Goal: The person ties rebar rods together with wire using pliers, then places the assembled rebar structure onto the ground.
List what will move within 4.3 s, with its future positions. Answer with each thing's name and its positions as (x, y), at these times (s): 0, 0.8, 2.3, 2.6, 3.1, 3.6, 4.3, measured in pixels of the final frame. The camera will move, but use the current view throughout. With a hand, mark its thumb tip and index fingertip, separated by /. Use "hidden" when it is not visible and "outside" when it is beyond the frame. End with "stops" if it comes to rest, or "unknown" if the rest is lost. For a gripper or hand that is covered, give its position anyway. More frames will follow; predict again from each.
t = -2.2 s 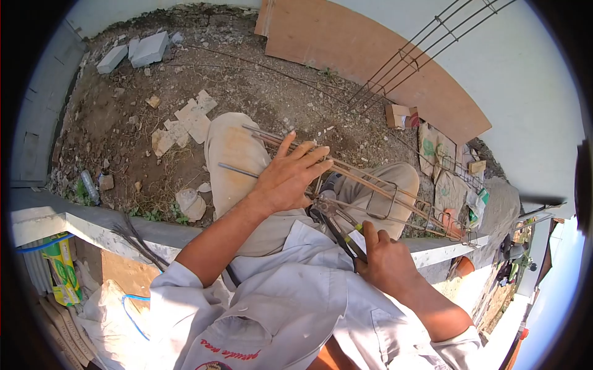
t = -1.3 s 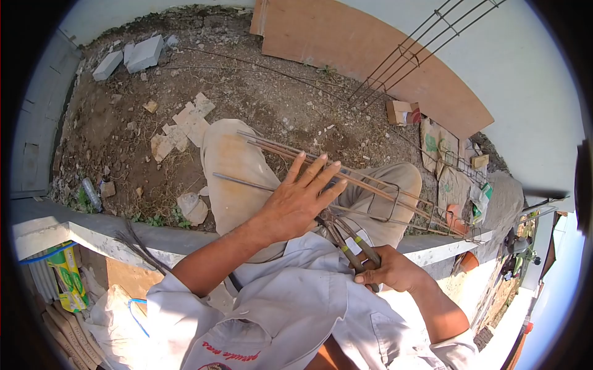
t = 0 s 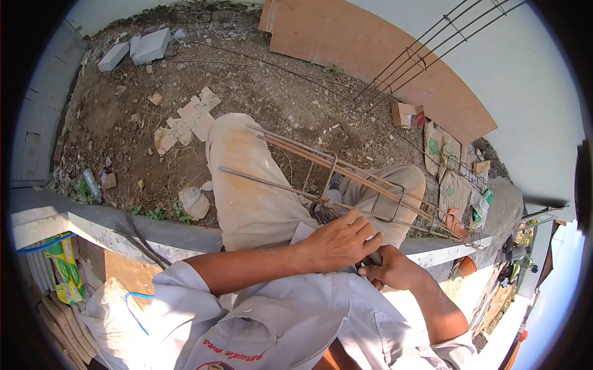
pliers with dark and yellow handles: (357, 254) (363, 260) (365, 255) (368, 249) (387, 233) (411, 223) (432, 209)
thin piece of tie wire: hidden hidden hidden hidden hidden (422, 216) (387, 212)
left hand: (363, 248)/(370, 235) (359, 251)/(359, 245) (360, 244)/(373, 234) (357, 244)/(372, 234) (384, 238)/(394, 228) (408, 216)/(411, 212) (380, 210)/(382, 194)
right hand: (358, 273)/(363, 269) (373, 265)/(381, 255) (365, 280)/(366, 271) (365, 265)/(372, 258) (391, 253)/(383, 253) (410, 243)/(407, 228) (398, 217)/(403, 208)

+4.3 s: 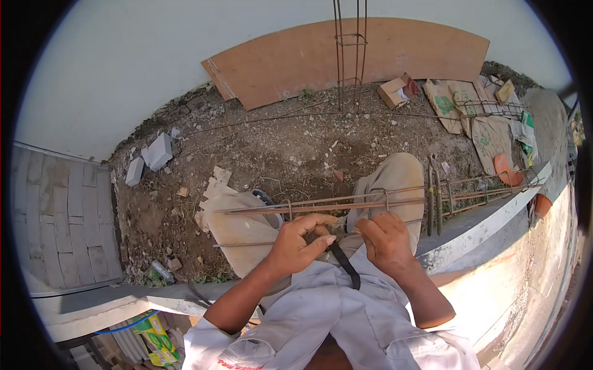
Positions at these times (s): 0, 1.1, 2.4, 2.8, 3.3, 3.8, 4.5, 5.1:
thin piece of tie wire: (343, 235) hidden (317, 251) (311, 249) (301, 245) (297, 226) (293, 211) (296, 201)
left hand: (329, 237)/(331, 219) (294, 214)/(278, 201) (290, 202)/(291, 199) (282, 213)/(278, 206) (278, 214)/(273, 195) (276, 214)/(271, 198) (292, 199)/(288, 199) (291, 204)/(285, 202)
right hand: (363, 233)/(359, 224) (364, 224)/(361, 220) (328, 248)/(325, 246) (324, 248)/(321, 251) (312, 241)/(310, 243) (308, 230)/(307, 231) (302, 234)/(305, 231) (302, 196)/(315, 200)

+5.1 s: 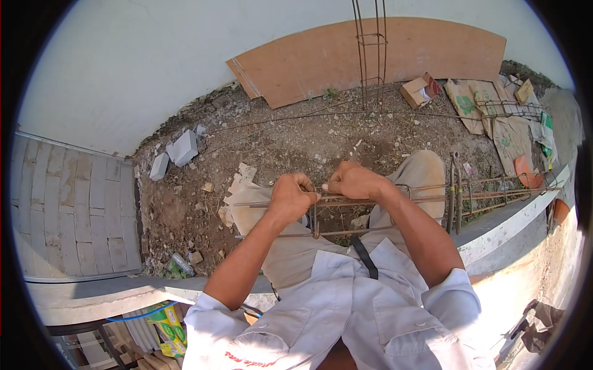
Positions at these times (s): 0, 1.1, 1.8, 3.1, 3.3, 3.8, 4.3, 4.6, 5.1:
long rusty rebar cage: (366, 203) (376, 203) (384, 203) (368, 203) (350, 208) (334, 217) (328, 218) (322, 222) (322, 216)
pliers with dark and yellow handles: (455, 190) (455, 190) (455, 190) (455, 190) (452, 190) (454, 195) (411, 191) (402, 200) (374, 198)
left hand: (316, 197)/(310, 194) (314, 200)/(318, 197) (315, 207)/(313, 201) (327, 208)/(314, 203) (320, 204)/(312, 204) (316, 199)/(311, 203) (321, 213)/(313, 206) (315, 209)/(313, 209) (304, 211)/(302, 202)
right hand: (326, 190)/(339, 193) (328, 217)/(333, 207) (332, 210)/(332, 204) (420, 193)/(433, 179) (442, 207)/(462, 187) (454, 207)/(462, 185) (405, 192)/(410, 190) (397, 198)/(396, 195) (371, 206)/(379, 202)

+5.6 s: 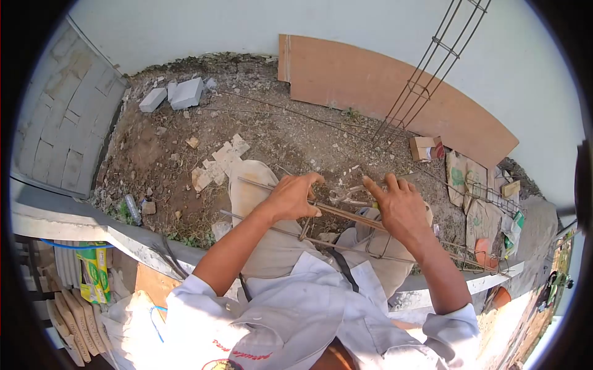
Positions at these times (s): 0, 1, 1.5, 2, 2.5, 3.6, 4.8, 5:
pliers with dark and yellow handles: (357, 194) (344, 185) (329, 184) (328, 176) hidden (317, 184) (356, 188) (340, 190)
left hand: (318, 213)/(319, 185) (298, 204)/(299, 198) (301, 206)/(297, 199) (347, 198)/(352, 167) (365, 195)/(346, 150) (362, 198)/(359, 187) (381, 197)/(373, 179) (371, 207)/(374, 189)
right hand: (384, 202)/(368, 180) (368, 183)/(350, 166) (363, 171)/(366, 165) (363, 176)/(367, 171) (372, 187)/(371, 183) (356, 160)/(355, 150) (381, 172)/(382, 166) (372, 166)/(370, 155)

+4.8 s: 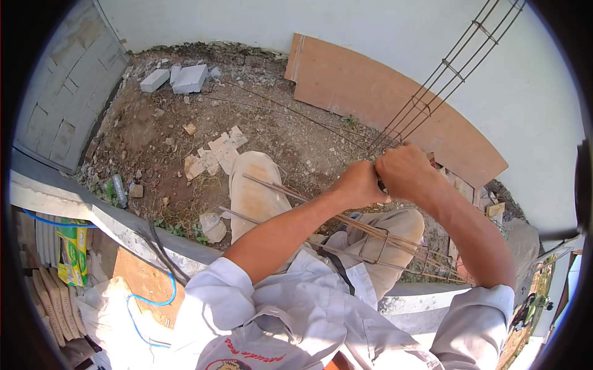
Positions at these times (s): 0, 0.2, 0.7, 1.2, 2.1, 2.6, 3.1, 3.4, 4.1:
long rusty rebar cage: (361, 227) (361, 227) (361, 227) (361, 227) (404, 244) (411, 250) (404, 248) (407, 245) (419, 234)
pliers with dark and yellow handles: (380, 184) (373, 183) (379, 198) (409, 227) (442, 261) (424, 303) (413, 302) stops
left hand: (385, 200)/(379, 182) (379, 208)/(381, 191) (380, 215)/(375, 203) (379, 217)/(385, 203) (341, 240)/(360, 214) (334, 248)/(359, 215) (328, 243)/(360, 217) (326, 240)/(359, 215) (328, 226)/(358, 195)
right hand: (390, 176)/(391, 170) (384, 169)/(383, 158) (381, 179)/(390, 174) (387, 186)/(390, 175) (444, 269)/(438, 259) (416, 303)/(423, 308) (444, 274)/(431, 272) (449, 268)/(442, 255) (458, 245)/(451, 236)

